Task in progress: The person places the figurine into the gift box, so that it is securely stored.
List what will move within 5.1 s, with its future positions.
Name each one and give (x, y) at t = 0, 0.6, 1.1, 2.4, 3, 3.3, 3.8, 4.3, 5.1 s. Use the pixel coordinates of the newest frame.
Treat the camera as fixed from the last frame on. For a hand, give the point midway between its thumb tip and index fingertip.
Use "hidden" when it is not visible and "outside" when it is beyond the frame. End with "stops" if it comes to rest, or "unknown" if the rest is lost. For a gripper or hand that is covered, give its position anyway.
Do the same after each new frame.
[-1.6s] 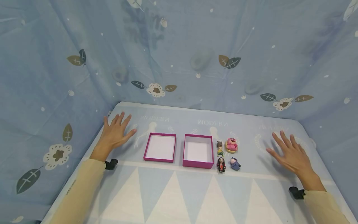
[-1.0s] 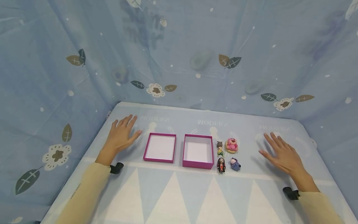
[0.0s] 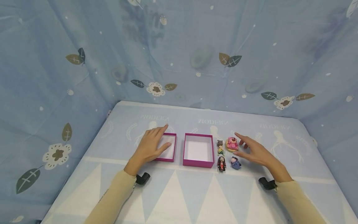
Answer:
pink bear figurine: (232, 145) (232, 145) (232, 145) (233, 144) (233, 144) (233, 144) (233, 139) (226, 136) (211, 139)
left hand: (168, 135) (183, 145) (186, 149) stops
right hand: (233, 144) (230, 145) (230, 146) (231, 145) (231, 145) (232, 145) (232, 141) (225, 139) (209, 141)

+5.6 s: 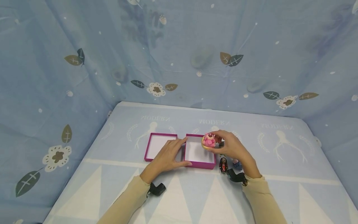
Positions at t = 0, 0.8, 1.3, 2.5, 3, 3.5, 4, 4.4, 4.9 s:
pink bear figurine: (209, 141) (206, 142) (206, 143) (205, 145) stops

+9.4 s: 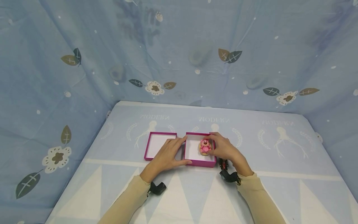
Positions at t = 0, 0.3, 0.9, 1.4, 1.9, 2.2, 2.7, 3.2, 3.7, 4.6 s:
right hand: (204, 146) (204, 146) (204, 145) (206, 144) (218, 141) (230, 145) (230, 156) (232, 159) (234, 161) (235, 163)

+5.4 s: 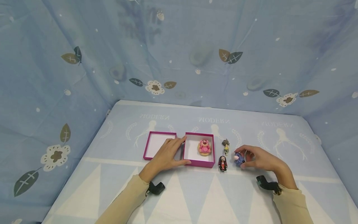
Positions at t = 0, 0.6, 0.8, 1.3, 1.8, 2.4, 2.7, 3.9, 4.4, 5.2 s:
blue donkey figurine: (239, 159) (240, 158) (239, 158) (235, 155) (221, 147) (207, 146) (204, 148) (202, 155) (203, 156) (203, 158)
right hand: (237, 160) (237, 160) (236, 160) (233, 157) (220, 149) (207, 147) (203, 150) (200, 156) stops

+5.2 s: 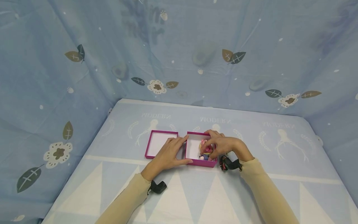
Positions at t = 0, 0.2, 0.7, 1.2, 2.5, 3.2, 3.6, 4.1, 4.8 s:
right hand: (203, 157) (204, 157) (204, 158) (204, 158) (227, 143) (227, 144) (227, 146) (227, 148) (227, 145)

